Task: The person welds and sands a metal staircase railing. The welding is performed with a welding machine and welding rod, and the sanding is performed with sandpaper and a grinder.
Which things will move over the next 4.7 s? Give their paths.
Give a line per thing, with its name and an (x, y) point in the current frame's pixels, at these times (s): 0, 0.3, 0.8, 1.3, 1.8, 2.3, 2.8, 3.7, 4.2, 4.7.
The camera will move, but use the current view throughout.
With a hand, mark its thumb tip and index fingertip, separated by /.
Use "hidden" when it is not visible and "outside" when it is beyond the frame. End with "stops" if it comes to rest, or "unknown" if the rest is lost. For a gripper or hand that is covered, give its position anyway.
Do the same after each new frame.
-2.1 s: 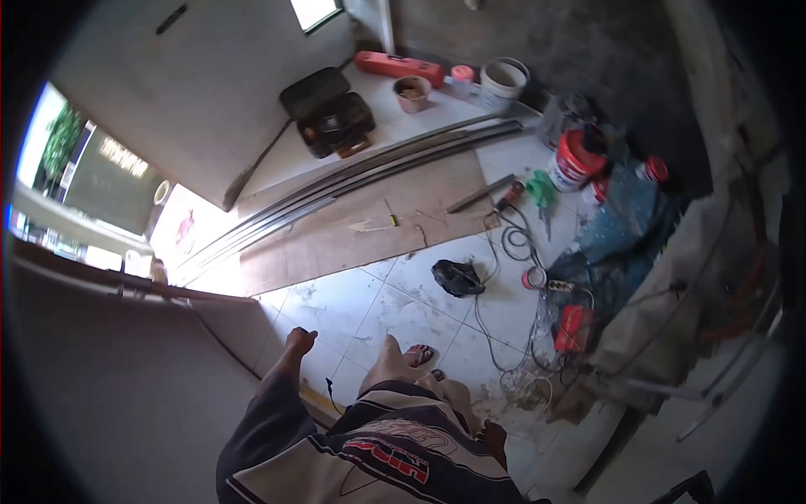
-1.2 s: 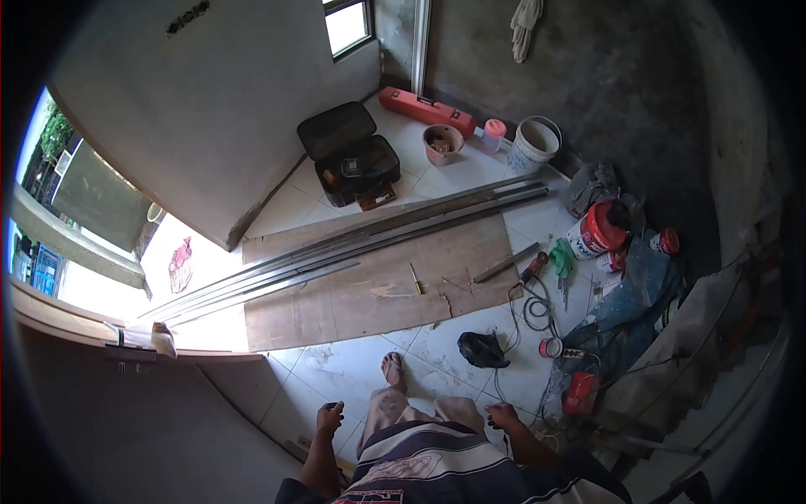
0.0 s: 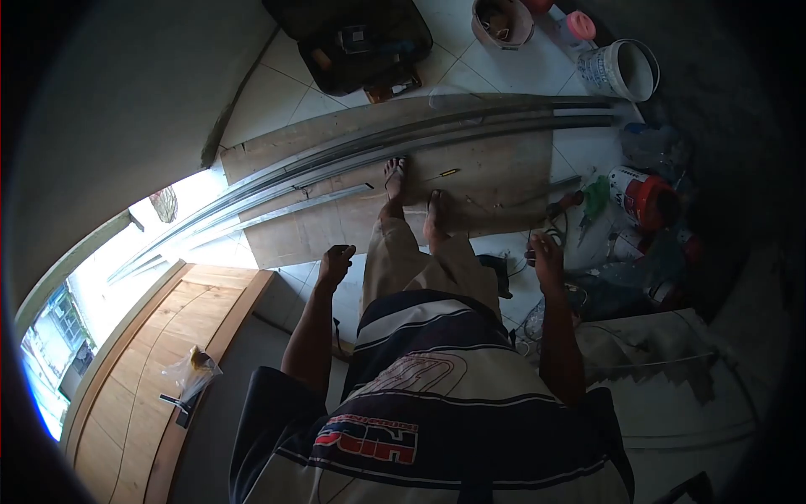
metal try square: hidden hidden hidden hidden (401, 69) (461, 180) (443, 181) (434, 169) (436, 165) (438, 162)
left hand: (351, 246)/(348, 248) (333, 177)/(331, 184) (392, 66)/(386, 65) (395, 76)/(390, 81) (386, 70)/(385, 76) (458, 207)/(447, 206) (458, 204)/(448, 200) (413, 164)/(410, 163) (392, 157)/(387, 158) (439, 180)/(439, 177)
right hand: (533, 239)/(532, 235) (491, 282)/(491, 283) (444, 176)/(443, 183) (438, 232)/(440, 235) (443, 237)/(444, 241) (487, 184)/(464, 183) (453, 182)/(455, 181) (388, 92)/(395, 84) (395, 85)/(405, 72) (397, 82)/(405, 72)

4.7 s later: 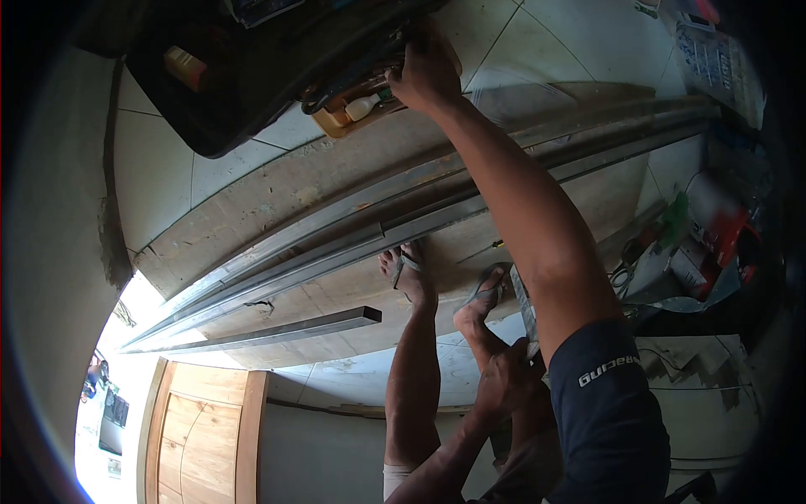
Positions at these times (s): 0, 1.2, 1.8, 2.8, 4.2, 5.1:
metal try square: (524, 304) (519, 296) hidden (523, 293) hidden (449, 227)
small dark blue box: (262, 10) (262, 10) (262, 10) (262, 10) outside outside
left hand: (536, 372)/(531, 349) (419, 243)/(404, 238) (409, 246)/(400, 244) (546, 337)/(531, 332) (399, 249)/(387, 245) (497, 367)/(490, 344)
right hand: (390, 72)/(406, 42) (367, 102)/(369, 78) (359, 117)/(366, 85) (389, 131)/(381, 90) outside (295, 17)/(302, 8)

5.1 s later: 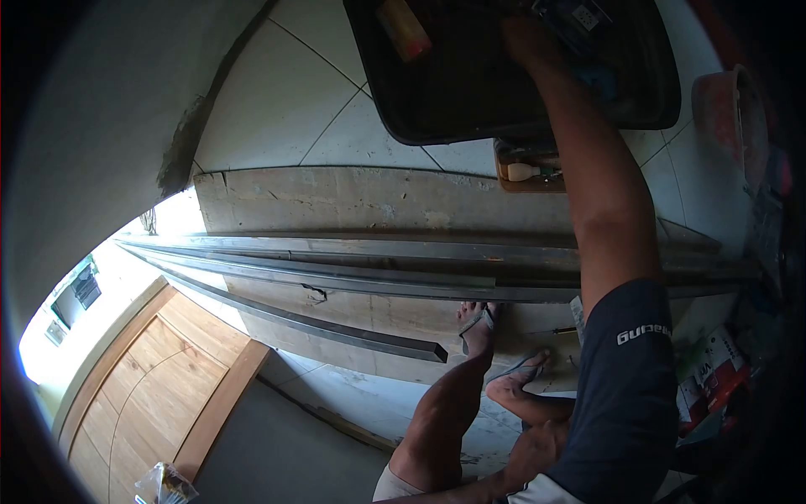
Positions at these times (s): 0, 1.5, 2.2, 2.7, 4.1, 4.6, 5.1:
metal try square: (578, 315) hidden outside outside outside outside outside
left hand: (575, 433)/(569, 415) outside outside outside outside outside outside
right hand: (516, 57)/(519, 50) outside outside outside outside outside outside

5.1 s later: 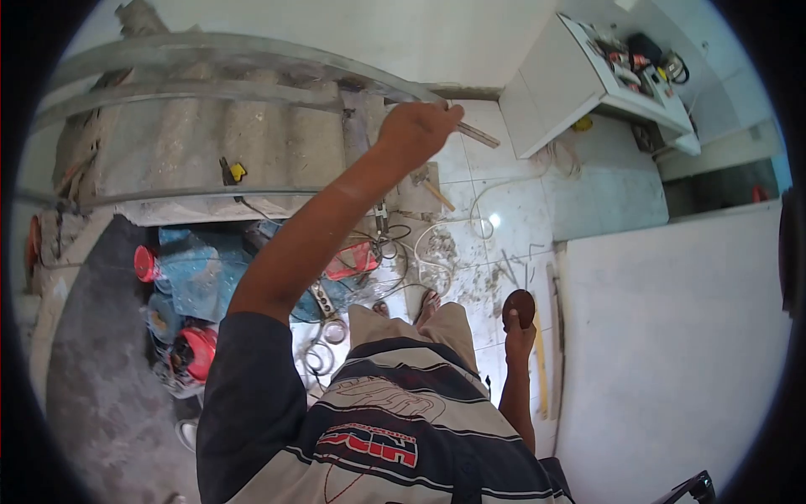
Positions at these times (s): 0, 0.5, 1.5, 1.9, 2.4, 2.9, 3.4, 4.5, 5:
metal try square: (474, 132) (441, 121) (408, 96) (420, 95) (436, 44) (416, 66) (407, 77) (391, 88) (402, 85)
round brown sanding disc: (519, 310) (552, 227) (530, 104) (472, 37) (389, 32) (386, 56) (354, 115) (341, 128) (340, 127)
left hand: (454, 126)/(447, 118) (438, 111)/(425, 99) (419, 90)/(407, 97) (426, 89)/(418, 100) (443, 48)/(437, 57) (414, 68)/(413, 76) (413, 80)/(411, 80) (402, 69)/(402, 74) (406, 69)/(408, 74)
right hand: (514, 310)/(513, 308) (551, 233)/(548, 234) (532, 106)/(531, 110) (471, 40)/(470, 44) (392, 33)/(393, 37) (387, 55)/(386, 62) (361, 112)/(359, 122) (346, 124)/(344, 134) (344, 122)/(342, 132)

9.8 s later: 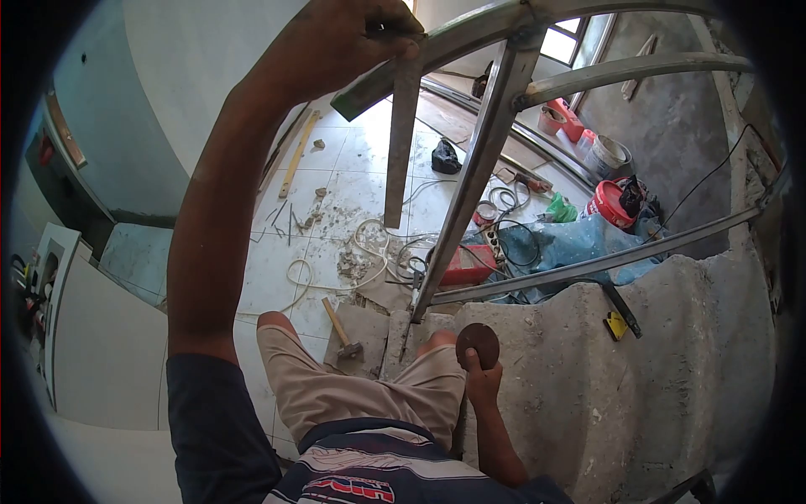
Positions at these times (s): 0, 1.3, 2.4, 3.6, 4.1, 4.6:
metal try square: (403, 129) (403, 134) (387, 119) (388, 119) (393, 122) (397, 123)
round brown sanding disc: (477, 348) (499, 252) (455, 77) (445, 108) (451, 113) (460, 149)
right hand: (471, 351)/(472, 345) (482, 251)/(497, 221) (420, 83)/(461, 51) (423, 101)/(461, 66) (426, 119)/(438, 112) unknown

